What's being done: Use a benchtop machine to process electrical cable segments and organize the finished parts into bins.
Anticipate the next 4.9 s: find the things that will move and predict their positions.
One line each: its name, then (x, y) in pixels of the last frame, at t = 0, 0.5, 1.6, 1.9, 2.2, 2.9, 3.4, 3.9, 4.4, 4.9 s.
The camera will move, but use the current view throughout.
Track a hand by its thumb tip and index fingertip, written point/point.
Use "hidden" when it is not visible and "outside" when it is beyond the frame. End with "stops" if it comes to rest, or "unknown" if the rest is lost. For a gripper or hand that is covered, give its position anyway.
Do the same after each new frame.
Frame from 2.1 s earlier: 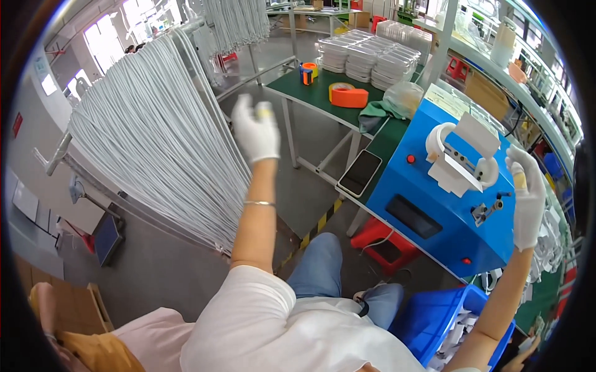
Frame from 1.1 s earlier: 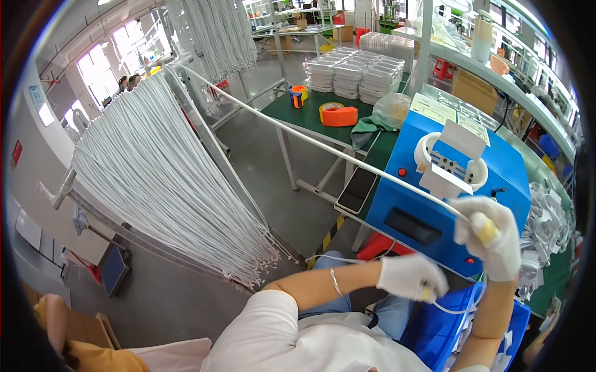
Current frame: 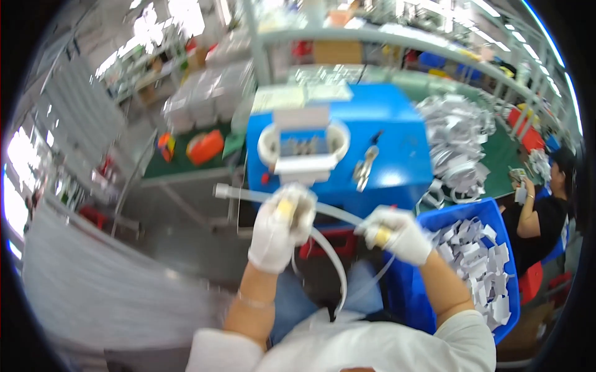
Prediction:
white cable: (386, 260) (404, 238) (423, 220) (421, 210) (429, 203) (410, 167) (354, 152) (341, 150) (328, 148) (328, 147)
white cardboard cable sleeve: (304, 147) (304, 147) (304, 147) (304, 147) (304, 147) (304, 147) (304, 147) (304, 147) (304, 147) (292, 144)
left hand: (292, 189)/(308, 205) (244, 174)/(249, 174) (258, 160)/(249, 153) (216, 205)/(202, 184) (226, 248)/(225, 231) (347, 295)/(353, 292) (344, 287)/(349, 282) (355, 278)/(363, 266) (279, 98)/(296, 93) (248, 124)/(256, 118)
right hand: (366, 232)/(363, 232) (390, 201)/(392, 201) (407, 135)/(408, 133) (411, 130)/(412, 128) (424, 140)/(424, 141) (436, 175)/(433, 177) (401, 172)/(398, 176) (396, 163)/(391, 171) (351, 89)/(356, 83) (313, 101)/(306, 95)

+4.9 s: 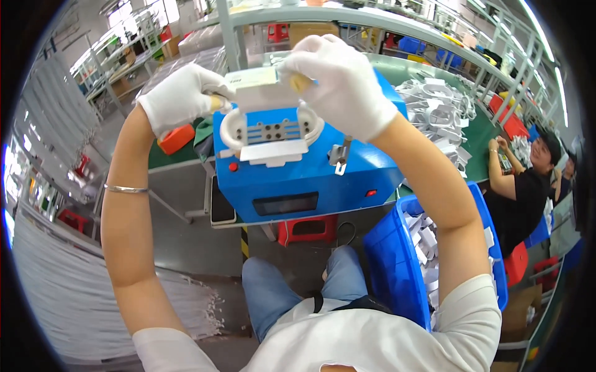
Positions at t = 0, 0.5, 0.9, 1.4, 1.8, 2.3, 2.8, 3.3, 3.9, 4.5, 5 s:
white cable: (312, 128) (307, 123) (311, 109) (307, 116) (303, 122) (310, 107) (268, 120) (368, 65) hidden hidden hidden
white cardboard cable sleeve: (271, 126) (277, 132) (281, 121) (282, 128) (284, 129) (295, 125) (266, 129) (357, 50) hidden hidden hidden
white cardboard cable sleeve: hidden hidden hidden hidden hidden hidden hidden hidden (486, 245) (382, 242) (285, 128)
left hand: (223, 104)/(232, 98) (252, 109)/(250, 98) (256, 106)/(258, 97) (260, 112)/(260, 94) (262, 110)/(260, 96) (236, 111)/(229, 93) (226, 162)/(240, 146) (277, 235)/(277, 170) (237, 219)/(235, 200) (381, 204)/(392, 176) (250, 108)/(249, 89)
right hand: (295, 78)/(288, 71) (292, 101)/(289, 98) (288, 79)/(285, 87) (292, 98)/(282, 91) (292, 100)/(286, 96) (305, 80)/(298, 90) (272, 117)/(274, 111) (372, 77)/(369, 69) (488, 251)/(493, 247) (388, 201)/(372, 185) (331, 109)/(329, 98)

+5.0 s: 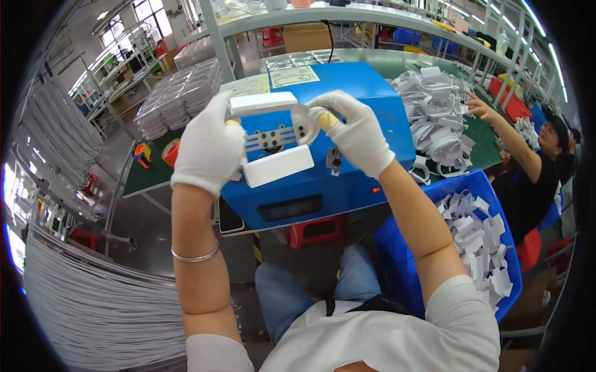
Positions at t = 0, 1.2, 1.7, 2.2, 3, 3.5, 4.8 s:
white cable: hidden hidden (87, 258) (209, 199) (351, 196) (389, 212) (407, 184)
left hand: (235, 123)/(233, 104) (219, 189)/(220, 181) (78, 253)/(80, 253) (338, 265)/(340, 261) (189, 242)/(216, 251) (205, 187)/(219, 191) (198, 197)/(188, 177)
right hand: (313, 114)/(311, 103) (297, 94)/(292, 78) (322, 129)/(309, 107) (217, 228)/(207, 205) (414, 168)/(407, 151) (384, 193)/(383, 197) (398, 107)/(396, 109)

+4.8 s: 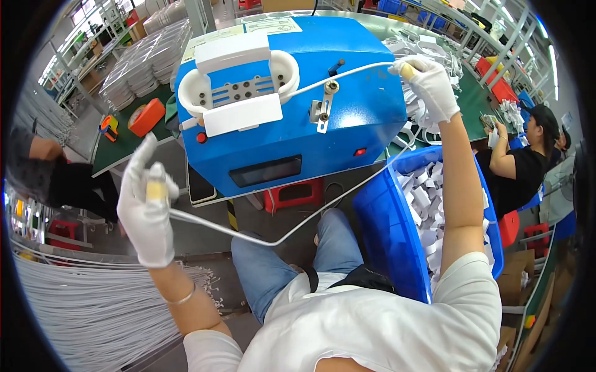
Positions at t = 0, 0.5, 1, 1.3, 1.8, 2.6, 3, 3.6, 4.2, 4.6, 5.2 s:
white cable: (408, 147) (436, 95) (373, 92) (313, 86) (284, 109) (284, 75) (281, 84) (279, 80) (282, 76) (271, 78) (265, 59)
left hand: (161, 164)/(150, 142) (284, 269)/(292, 252) (325, 261)/(329, 250) (317, 264)/(321, 252) (333, 229)/(340, 213) (231, 26)/(257, 23) (173, 83)/(183, 74) (215, 70)/(216, 57) (218, 74)/(216, 52) (218, 70)/(217, 60) (186, 72)/(178, 52)
right hand: (394, 65)/(391, 68) (446, 98)/(442, 107) (427, 118)/(427, 124) (415, 109)/(411, 116) (394, 101)/(387, 113) (247, 6)/(248, 7) (266, 38)/(256, 35) (265, 61)/(261, 47) (244, 53)/(237, 47) (252, 55)/(238, 51) (256, 32)/(253, 39)

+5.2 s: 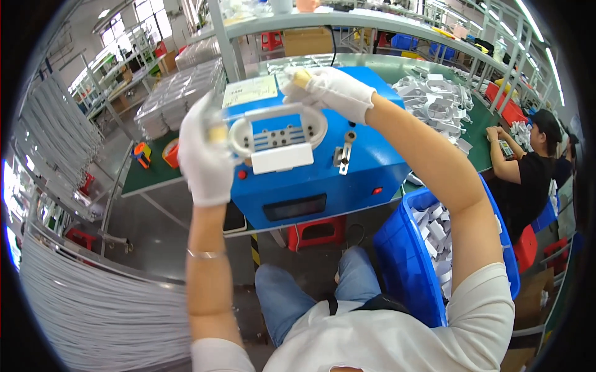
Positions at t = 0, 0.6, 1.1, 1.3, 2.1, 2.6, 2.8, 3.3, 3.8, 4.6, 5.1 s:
white cardboard cable sleeve: (278, 138) (263, 148) (343, 59) (433, 87) hidden hidden hidden hidden hidden hidden hidden
white cable: (293, 114) (265, 133) (349, 72) (427, 96) hidden hidden hidden hidden hidden hidden hidden
white cardboard cable sleeve: hidden hidden hidden hidden (473, 184) (388, 189) (332, 171) (276, 136) stops
left hand: (230, 123)/(222, 104) (259, 186)/(270, 177) (325, 258)/(304, 184) (318, 235)/(309, 190) (311, 217)/(307, 197) (346, 183)/(326, 136) (297, 158)/(287, 130) (237, 126)/(231, 120) (231, 174)/(247, 173) (272, 167)/(279, 167) (71, 240)/(72, 233)
right hand: (286, 92)/(283, 96) (280, 131)/(275, 124) (404, 76)/(400, 69) (443, 85)/(445, 88) (487, 176)/(484, 172) (415, 154)/(409, 149) (373, 133)/(370, 128) (317, 119)/(314, 100) (295, 103)/(290, 90) (302, 93)/(300, 92) (346, 151)/(336, 142)

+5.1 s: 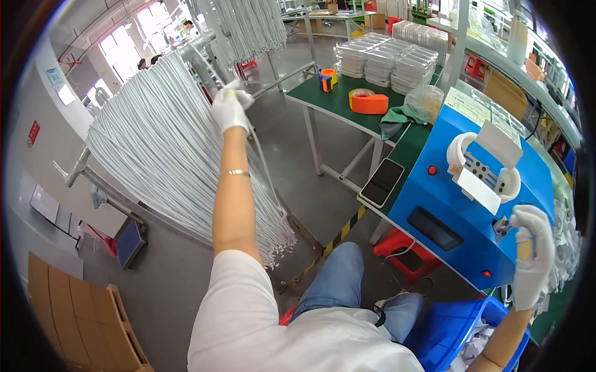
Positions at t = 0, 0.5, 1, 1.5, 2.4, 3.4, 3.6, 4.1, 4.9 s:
white cable: (237, 102) (439, 194) (442, 320) (392, 347) (480, 296) (505, 285) (510, 296) (514, 290) (536, 266)
left hand: (232, 88)/(238, 85) (441, 298)/(450, 292) (417, 321)/(461, 257) (393, 317)/(402, 303) (405, 218)/(405, 238) (448, 155)/(446, 155) (446, 158)/(442, 154) (406, 173)/(405, 152) (390, 311)/(400, 306)
right hand: (520, 228)/(520, 215) (462, 240)/(455, 207) (454, 317)/(446, 310) (413, 310)/(411, 300) (501, 289)/(508, 276) (515, 262)/(518, 259) (535, 254)/(535, 254) (545, 237)/(545, 235) (539, 285)/(538, 287)

